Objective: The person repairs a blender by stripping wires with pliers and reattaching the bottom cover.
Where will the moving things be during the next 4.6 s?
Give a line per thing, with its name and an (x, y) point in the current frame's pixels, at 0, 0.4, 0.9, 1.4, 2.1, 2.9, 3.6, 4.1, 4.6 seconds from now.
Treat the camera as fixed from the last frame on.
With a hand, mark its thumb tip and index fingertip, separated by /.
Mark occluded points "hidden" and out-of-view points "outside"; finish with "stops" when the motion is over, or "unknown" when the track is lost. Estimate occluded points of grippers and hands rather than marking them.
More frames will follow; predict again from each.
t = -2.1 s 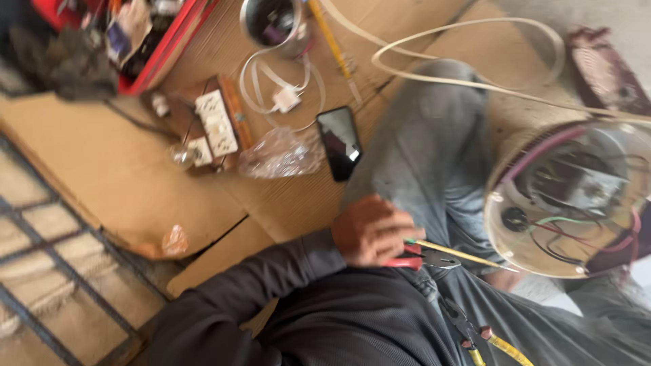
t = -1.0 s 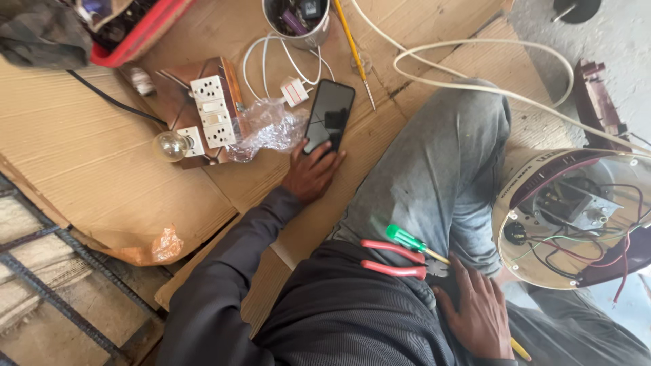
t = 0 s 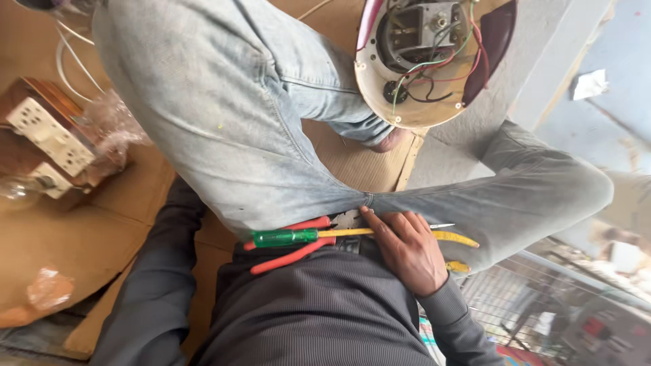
green-handled screwdriver: (331, 234) (331, 230) (340, 216) (361, 153) (374, 134) (393, 105) stops
small yellow-handled screwdriver: hidden hidden hidden hidden (444, 124) (577, 151) (583, 131) (571, 128) (568, 128)
left hand: (247, 74)/(247, 50) (275, 84)/(278, 65) (301, 78)/(303, 63) (298, 42)/(300, 29) (438, 128)/(441, 117) (563, 79)/(584, 46) (551, 79)/(581, 62) (547, 84)/(572, 68) (549, 84)/(576, 66)
right hand: (380, 236)/(365, 204) (382, 242)/(365, 213) (400, 228)/(388, 206) (415, 170)/(412, 158) (450, 177)/(439, 159) (562, 172)/(584, 133) (562, 153)/(606, 120) (555, 152)/(601, 120) (557, 152)/(597, 120)

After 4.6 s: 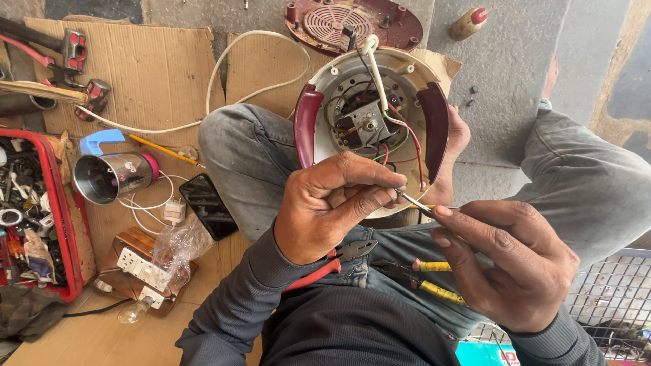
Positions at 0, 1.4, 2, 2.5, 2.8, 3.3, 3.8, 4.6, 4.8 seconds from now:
small yellow-handled screwdriver: (435, 216) (388, 219) (329, 248) (327, 243) stops
tiny metal part: (397, 190) (353, 199) (312, 235) stops
left hand: (383, 198)/(394, 180) (348, 209)/(354, 186) (297, 237)/(305, 231) (302, 235)/(310, 232) stops
right hand: (443, 234)/(448, 209) (396, 240)/(391, 212) (334, 263)/(318, 238) (332, 251)/(316, 233) stops

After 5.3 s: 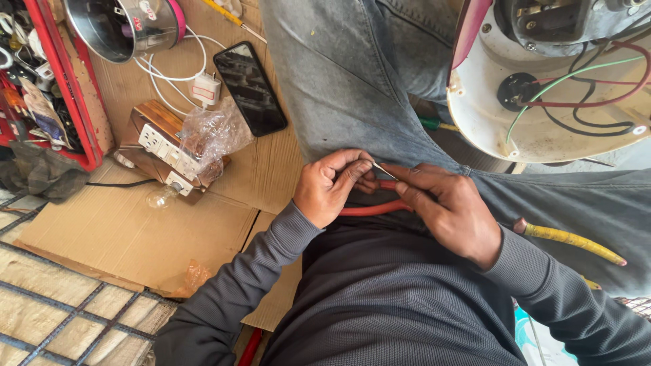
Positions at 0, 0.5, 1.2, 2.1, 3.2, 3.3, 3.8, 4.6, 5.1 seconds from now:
small yellow-handled screwdriver: (403, 181) (401, 179) (408, 185) (400, 187) (391, 181) (388, 180) (394, 181) (403, 182) (398, 181)
right hand: (400, 192)/(383, 167) (400, 190)/(383, 168) (408, 199)/(399, 168) (403, 199)/(391, 170) (407, 198)/(386, 165) (412, 203)/(384, 167) (404, 197)/(386, 166) (405, 193)/(392, 166) (411, 199)/(389, 164)

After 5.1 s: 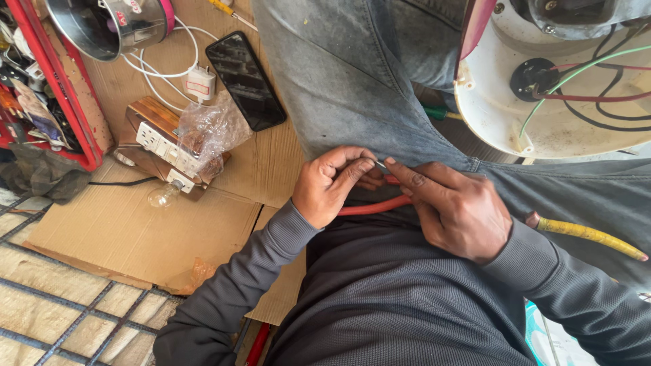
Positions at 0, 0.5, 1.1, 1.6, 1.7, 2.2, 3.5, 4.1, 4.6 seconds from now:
small yellow-handled screwdriver: (399, 178) (404, 175) (404, 177) (409, 178) (403, 178) (415, 179) (412, 183) (428, 172) (413, 186)
tiny metal part: (374, 161) (374, 157) (377, 160) (379, 161) (373, 161) (371, 164) (377, 165) (382, 168) (383, 185)
left hand: (366, 164)/(375, 159) (369, 163)/(373, 155) (371, 166)/(374, 155) (371, 165)/(372, 153) (369, 166)/(373, 153) (361, 165)/(373, 160) (373, 170)/(378, 160) (375, 172)/(379, 163) (381, 190)/(385, 181)
right hand: (413, 196)/(389, 161) (407, 184)/(392, 162) (409, 191)/(391, 161) (407, 187)/(388, 163) (403, 188)/(389, 159) (412, 197)/(412, 166) (418, 198)/(408, 173) (424, 184)/(416, 161) (410, 197)/(398, 180)

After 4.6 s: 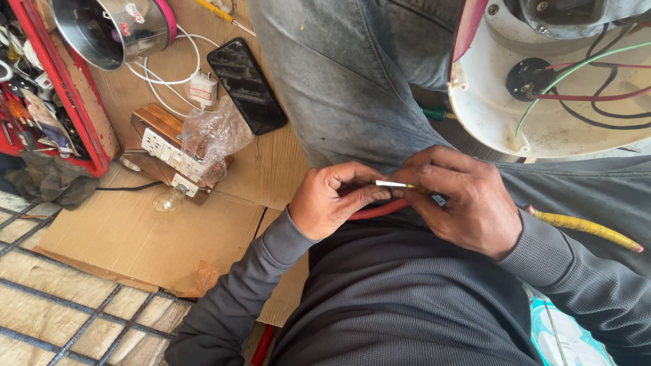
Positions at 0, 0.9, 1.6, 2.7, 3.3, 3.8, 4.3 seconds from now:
tiny metal part: (382, 186) (382, 181) (380, 173) (379, 179) (377, 183) stops
left hand: (381, 191)/(384, 181) (376, 186)/(381, 178) (372, 179)/(370, 175) (372, 186)/(372, 179) (370, 188)/(371, 183) stops
right hand: (409, 197)/(396, 180) (403, 194)/(389, 183) (429, 200)/(413, 177) (439, 195)/(417, 182) (426, 195)/(407, 183) stops

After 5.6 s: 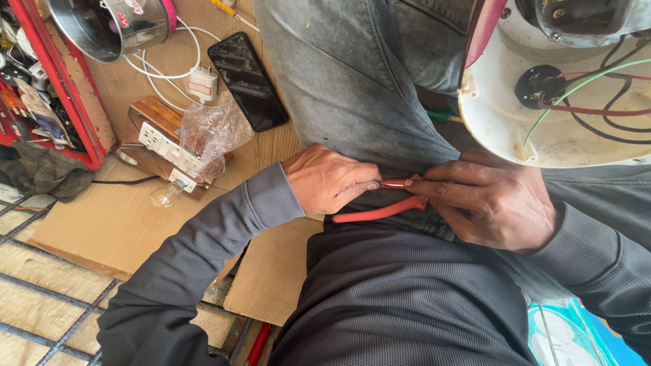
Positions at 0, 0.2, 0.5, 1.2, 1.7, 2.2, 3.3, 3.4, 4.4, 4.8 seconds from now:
tiny metal part: (379, 183) (380, 184) (379, 183) (378, 179) (376, 177) (377, 174) (376, 170) stops
left hand: (372, 190)/(371, 184) (372, 189)/(371, 184) (371, 189)/(370, 184) (368, 183)/(369, 179) (367, 178)/(370, 175) (366, 174)/(371, 172) (367, 172)/(369, 167) stops
right hand: (433, 196)/(410, 185) (433, 196)/(411, 185) (432, 197)/(410, 185) (435, 201)/(400, 179) (428, 200)/(400, 179) (439, 200)/(401, 182) (432, 204)/(402, 175) (432, 201)/(401, 174) (419, 192)/(404, 168) (417, 192)/(402, 166)

